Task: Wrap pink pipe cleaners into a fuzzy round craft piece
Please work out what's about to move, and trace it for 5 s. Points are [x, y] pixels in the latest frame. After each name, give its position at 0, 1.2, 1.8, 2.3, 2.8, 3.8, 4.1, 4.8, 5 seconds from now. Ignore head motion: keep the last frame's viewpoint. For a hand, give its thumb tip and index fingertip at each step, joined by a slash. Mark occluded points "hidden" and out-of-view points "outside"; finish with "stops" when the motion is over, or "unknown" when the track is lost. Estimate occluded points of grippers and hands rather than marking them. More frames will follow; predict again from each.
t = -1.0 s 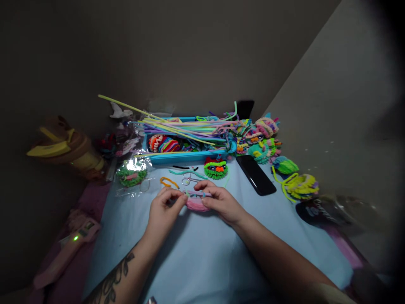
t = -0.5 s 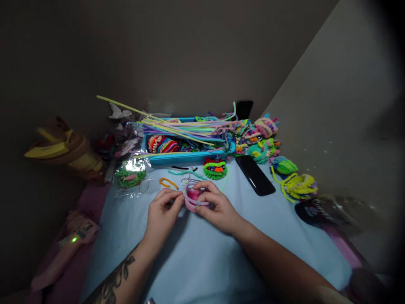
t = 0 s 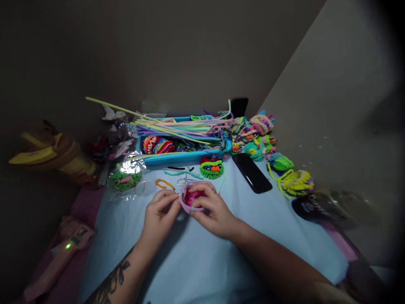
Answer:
left hand: [180, 200]/[185, 199] [183, 199]/[184, 205] [182, 198]/[185, 200] [188, 206]/[186, 203] [177, 195]/[176, 202] [186, 201]/[183, 209] [180, 198]/[177, 206] [182, 199]/[181, 203] [179, 195]/[179, 194]
right hand: [191, 210]/[191, 212] [193, 204]/[194, 206] [192, 201]/[194, 202] [193, 201]/[192, 202] [196, 197]/[199, 199] [195, 199]/[199, 201] [198, 199]/[194, 198] [203, 193]/[201, 198] [209, 189]/[196, 195]

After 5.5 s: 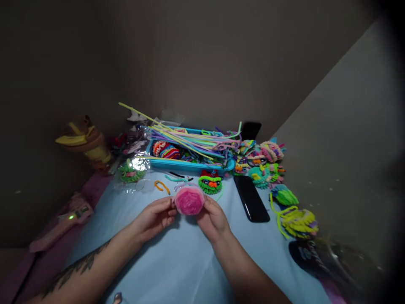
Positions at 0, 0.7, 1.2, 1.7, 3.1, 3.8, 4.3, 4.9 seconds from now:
round pink pipe cleaner craft: [189, 200] [177, 208] [173, 204] [174, 204] [160, 192] [166, 194] [169, 196] [180, 211]
light pink pipe cleaner: hidden hidden hidden hidden hidden [211, 197] [224, 202] [224, 208]
left hand: [175, 202]/[177, 204] [168, 198]/[171, 195] [176, 215]/[172, 190] [178, 216]/[175, 189] [162, 193]/[159, 182] [171, 202]/[163, 181] [173, 204]/[168, 182] [181, 222]/[184, 195]
right hand: [201, 196]/[197, 196] [189, 209]/[181, 204] [172, 222]/[167, 216] [178, 220]/[178, 224] [183, 132]/[181, 132] [198, 202]/[195, 192] [195, 216]/[193, 212] [201, 207]/[192, 204]

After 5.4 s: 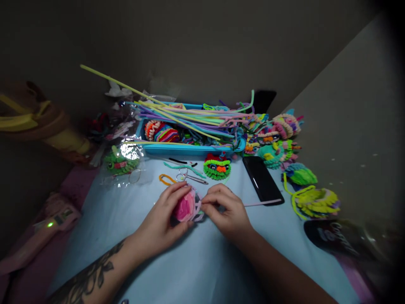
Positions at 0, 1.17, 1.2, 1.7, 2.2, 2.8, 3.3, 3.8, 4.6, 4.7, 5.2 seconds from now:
round pink pipe cleaner craft: [188, 206] [186, 202] [186, 202] [185, 210] [185, 210] [183, 209] [180, 205] [185, 203] [198, 126] [199, 136] [194, 157]
light pink pipe cleaner: [243, 206] [240, 206] [240, 206] [238, 207] [237, 208] [237, 209] [239, 209] [248, 212] [219, 122] [215, 126] hidden
left hand: [190, 221]/[192, 188] [190, 224]/[201, 209] [190, 225]/[202, 209] [193, 224]/[194, 194] [189, 219]/[192, 193] [189, 216]/[188, 192] [188, 211]/[187, 186] [190, 201]/[193, 189] [208, 125]/[213, 119] [204, 125]/[207, 120] [198, 137]/[216, 131]
right hand: [203, 203]/[200, 205] [202, 201]/[201, 206] [202, 201]/[201, 206] [199, 209]/[198, 214] [196, 217]/[200, 216] [197, 210]/[200, 206] [198, 207]/[197, 206] [196, 196]/[196, 201] [220, 121]/[217, 126] [218, 126]/[215, 130] [210, 141]/[214, 147]

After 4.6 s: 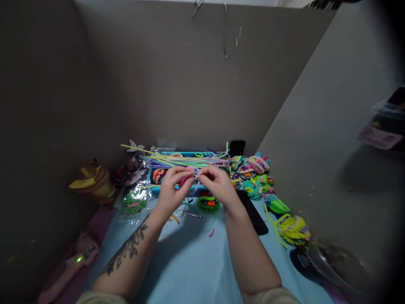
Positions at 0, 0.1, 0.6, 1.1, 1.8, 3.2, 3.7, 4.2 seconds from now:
round pink pipe cleaner craft: [187, 179] [188, 185] [186, 197] [187, 198] [191, 193] [187, 194] [183, 201] [186, 196]
left hand: [192, 179]/[195, 175] [190, 178]/[192, 175] [188, 185]/[197, 182] [186, 185]/[192, 185] [192, 185]/[193, 186] [187, 193]/[187, 196] [188, 189]/[186, 195] [185, 186]/[190, 178]
right hand: [199, 175]/[198, 178] [198, 178]/[197, 180] [195, 186]/[198, 190] [193, 187]/[194, 190] [195, 179]/[196, 184] [191, 193]/[192, 195] [189, 187]/[188, 188] [196, 183]/[195, 188]

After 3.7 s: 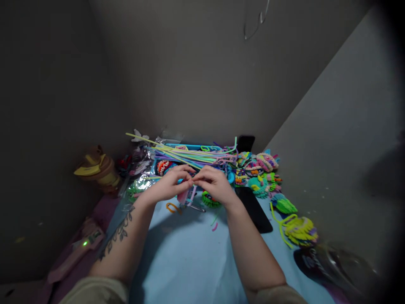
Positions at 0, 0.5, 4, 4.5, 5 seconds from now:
round pink pipe cleaner craft: [187, 194] [190, 190] [194, 174] [188, 182] [185, 187]
left hand: [193, 182]/[191, 188] [189, 179]/[195, 171] unknown
right hand: [194, 181]/[192, 182] [201, 177]/[199, 182] [205, 172]/[205, 175] [199, 178]/[200, 181] [196, 182]/[196, 185]

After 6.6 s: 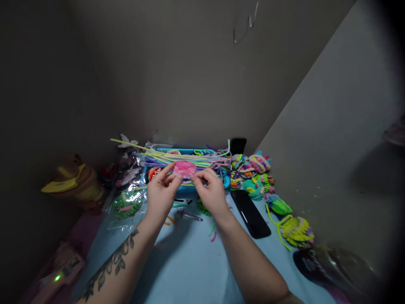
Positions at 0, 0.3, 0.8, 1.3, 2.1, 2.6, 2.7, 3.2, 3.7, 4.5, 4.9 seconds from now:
round pink pipe cleaner craft: [185, 171] [192, 172] [182, 183] [180, 187] [174, 179] [172, 177] [172, 177] [177, 180] [183, 217] [185, 227] [186, 228]
light pink pipe cleaner: hidden hidden hidden [197, 180] [210, 158] [208, 159] [206, 159] [208, 165] [208, 193] [209, 198] [249, 216]
black smartphone: [251, 214] [251, 214] [251, 214] [251, 214] [244, 200] [245, 191] [244, 189] [246, 197] stops
left hand: [184, 175]/[176, 163] [185, 178]/[183, 167] [185, 193]/[189, 171] [185, 188]/[188, 176] [180, 180]/[180, 165] [177, 179]/[177, 164] [177, 179]/[177, 164] [183, 181]/[181, 166] [187, 223]/[182, 203] [189, 238]/[188, 216] [189, 239]/[192, 218]
right hand: [194, 176]/[194, 182] [200, 174]/[200, 179] [191, 184]/[189, 187] [200, 183]/[197, 176] [241, 208]/[254, 201] [241, 197]/[256, 194] [240, 195]/[254, 192] [251, 211]/[250, 200] [195, 224]/[195, 210] [196, 230]/[194, 219] [192, 235]/[190, 227]

